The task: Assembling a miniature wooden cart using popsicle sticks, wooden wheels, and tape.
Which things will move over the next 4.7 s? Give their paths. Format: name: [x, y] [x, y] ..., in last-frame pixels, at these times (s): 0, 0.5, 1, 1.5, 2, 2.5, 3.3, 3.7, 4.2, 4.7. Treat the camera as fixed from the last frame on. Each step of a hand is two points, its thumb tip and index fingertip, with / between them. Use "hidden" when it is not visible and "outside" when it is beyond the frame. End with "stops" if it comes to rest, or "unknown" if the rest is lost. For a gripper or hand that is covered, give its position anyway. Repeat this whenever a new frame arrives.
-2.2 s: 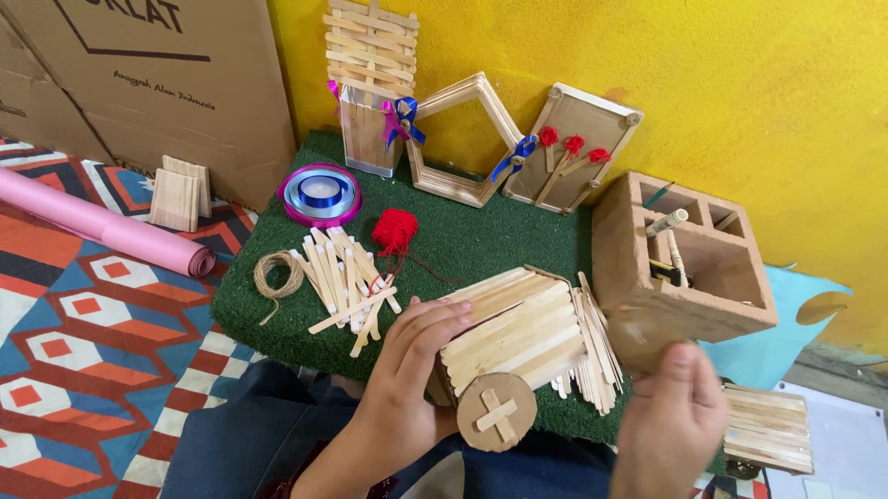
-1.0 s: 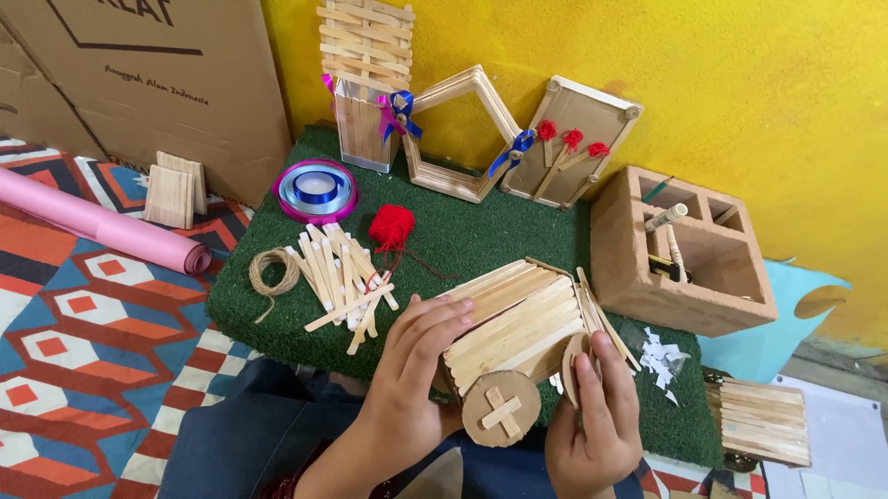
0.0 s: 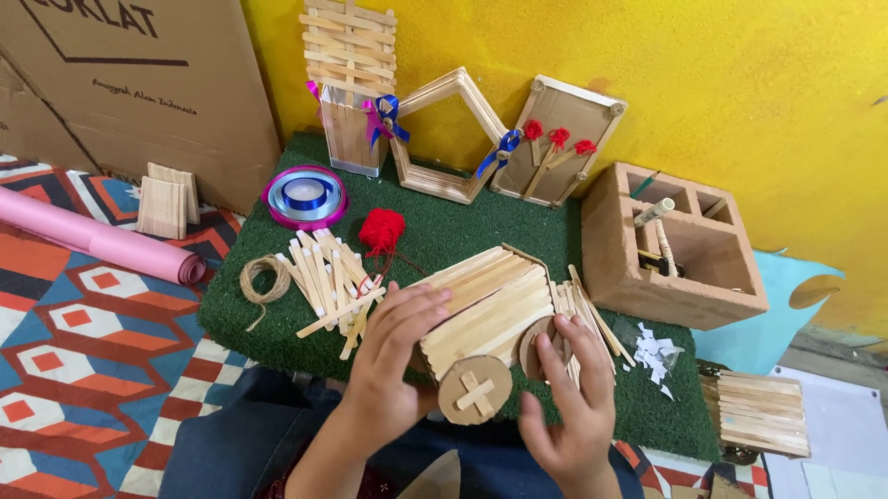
popsicle-stick cart body: [480, 313] [500, 323] [495, 316] [489, 308] [488, 313] [488, 313] [498, 321] stops
cardboard wheel with stick cross: [548, 349] [559, 376] [556, 360] [578, 359] [554, 356] [552, 356] [556, 370] [565, 376] [560, 375] [558, 372]
left hand: [473, 382]/[449, 314] [480, 383]/[467, 329] [476, 374]/[463, 315] [475, 376]/[457, 308] [477, 377]/[457, 314] [468, 371]/[457, 321] [477, 376]/[466, 327] [473, 372]/[461, 320] [476, 376]/[464, 317] [475, 377]/[462, 326]
right hand: [526, 389]/[541, 337] [562, 361]/[571, 306] [530, 392]/[569, 324] [555, 391]/[584, 330] [529, 388]/[555, 335] [545, 389]/[551, 344] [566, 373]/[577, 355] [587, 377]/[596, 366] [576, 369]/[582, 354] [560, 364]/[572, 349]

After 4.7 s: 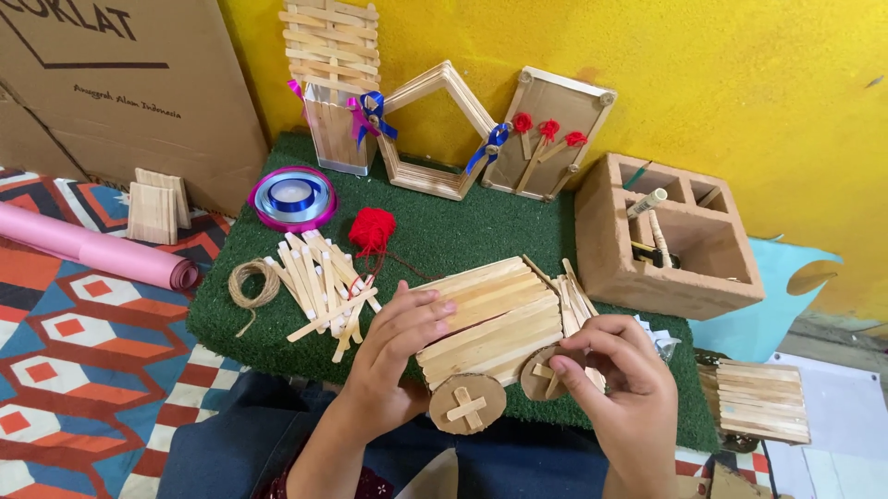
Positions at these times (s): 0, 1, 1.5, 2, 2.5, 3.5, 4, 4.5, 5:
popsicle-stick cart body: [484, 324] [501, 338] [499, 338] [490, 327] [478, 313] [476, 308] [478, 316] [480, 312] [473, 300]
cardboard wheel with stick cross: [549, 373] [558, 394] [557, 395] [553, 378] [547, 353] [543, 328] stops
cardboard wheel with stick cross: [466, 405] [472, 416] [471, 415] [469, 402] [463, 387] [496, 385] [515, 390] [491, 390] [472, 386]
left hand: [466, 380]/[449, 330] [475, 397]/[465, 341] [473, 399]/[464, 342] [469, 384]/[456, 320] [462, 366]/[439, 310] [475, 372]/[454, 318] [477, 382]/[452, 312] [463, 375]/[453, 317] [458, 361]/[445, 316]
right hand: [552, 365]/[563, 349] [547, 393]/[548, 283] [548, 395]/[559, 280] [608, 389]/[581, 266] [445, 436]/[460, 434] [492, 408]/[501, 386] [517, 414]/[522, 393] [472, 411]/[477, 399] [451, 422]/[473, 390]

